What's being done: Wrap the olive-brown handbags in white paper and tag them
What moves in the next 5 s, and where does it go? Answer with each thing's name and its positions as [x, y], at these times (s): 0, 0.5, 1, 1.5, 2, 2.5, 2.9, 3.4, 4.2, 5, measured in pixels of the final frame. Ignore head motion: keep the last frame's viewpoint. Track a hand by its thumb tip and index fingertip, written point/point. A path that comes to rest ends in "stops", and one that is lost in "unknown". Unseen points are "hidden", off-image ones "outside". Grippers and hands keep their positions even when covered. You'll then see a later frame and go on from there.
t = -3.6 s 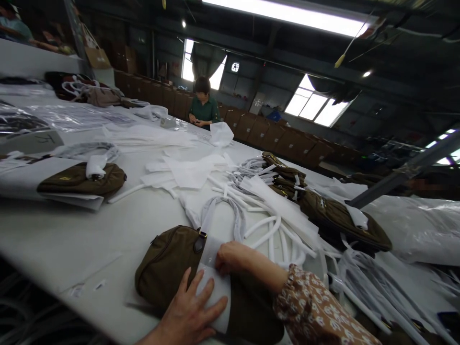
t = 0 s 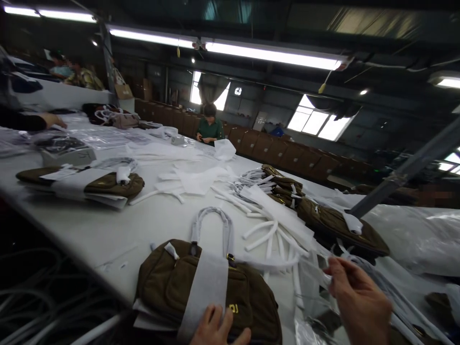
olive-brown handbag with white paper band: [207, 299] [199, 295] [207, 282] [205, 277] [201, 285] [200, 270] stops
white tag in clear sleeve: [316, 286] [226, 290] [201, 289] [202, 278] [200, 275] [201, 267] [201, 266] [202, 263] [174, 252] [189, 230]
left hand: [231, 333]/[250, 331] [196, 244]/[187, 245] [201, 231]/[195, 237] [193, 240]/[191, 241] [191, 230]/[190, 231] [196, 227]/[194, 231] [194, 233]/[195, 235] [193, 234]/[190, 236] [179, 220]/[179, 224] [182, 218]/[185, 220]
right hand: [329, 259]/[330, 259] [219, 259]/[219, 268] [204, 241]/[200, 248] [199, 236]/[196, 240] [196, 235]/[192, 233] [195, 230]/[193, 236] [196, 230]/[195, 238] [197, 233]/[195, 237] [186, 251]/[178, 250] [194, 229]/[191, 225]

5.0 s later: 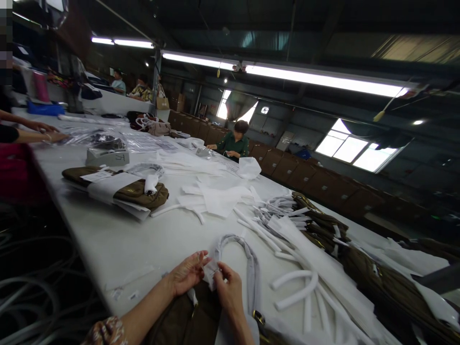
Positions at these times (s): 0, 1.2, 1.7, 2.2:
olive-brown handbag with white paper band: [212, 326] [212, 326] [220, 254] [226, 196]
white tag in clear sleeve: [211, 269] hidden hidden [191, 155]

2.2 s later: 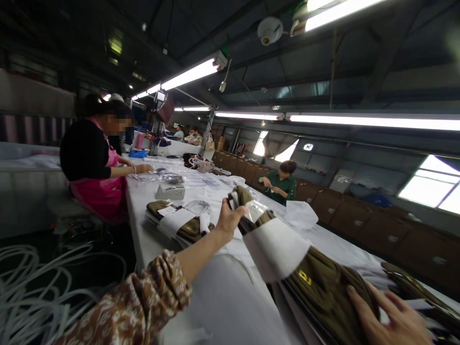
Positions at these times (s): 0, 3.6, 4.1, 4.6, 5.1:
olive-brown handbag with white paper band: [298, 268] [189, 230] stops
long white paper strip: [275, 259] [275, 259] [281, 255] [349, 299] outside
left hand: [248, 206]/[238, 198] outside [279, 279]/[276, 278] [339, 301]/[327, 286] outside

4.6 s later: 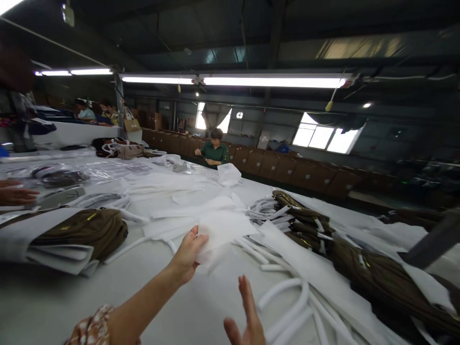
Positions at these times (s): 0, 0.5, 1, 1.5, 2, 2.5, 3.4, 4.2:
long white paper strip: [219, 230] [205, 310] outside [215, 315] [212, 305] [209, 301] stops
left hand: [210, 236]/[209, 226] [202, 282]/[203, 279] [210, 311]/[216, 287] outside outside outside/[225, 339] [204, 182]/[204, 197] [187, 314]/[189, 269]
right hand: [228, 319]/[246, 283] outside/[221, 340] unknown

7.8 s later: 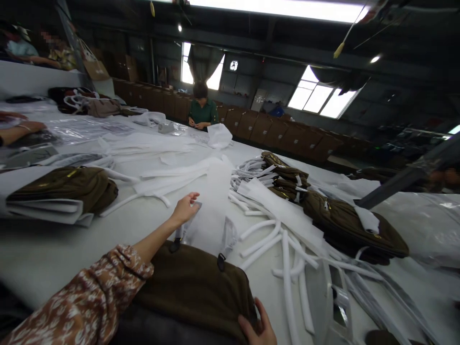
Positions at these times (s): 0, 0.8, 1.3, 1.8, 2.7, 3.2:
olive-brown handbag: [188, 299] [178, 302] [197, 313] [192, 308] [189, 311] [192, 300]
long white paper strip: [212, 206] [201, 209] hidden hidden [216, 220] [216, 220]
left hand: [203, 203]/[204, 196] outside unknown
right hand: [245, 305]/[254, 292] [239, 299]/[241, 288] [258, 307]/[264, 284] [258, 312]/[271, 296] [236, 337]/[233, 338] [244, 333]/[235, 322]

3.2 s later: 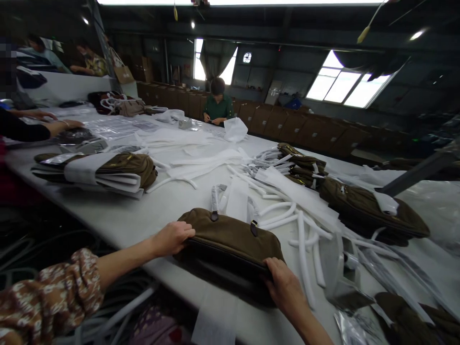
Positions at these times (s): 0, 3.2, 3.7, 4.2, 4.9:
folded white paper sheet: [298, 196] [302, 193] [301, 191] [298, 191] [227, 286]
right hand: [268, 277]/[261, 269] [303, 203]/[300, 199] [305, 201]/[300, 201] [315, 231]/[314, 217] [229, 291]/[219, 277]

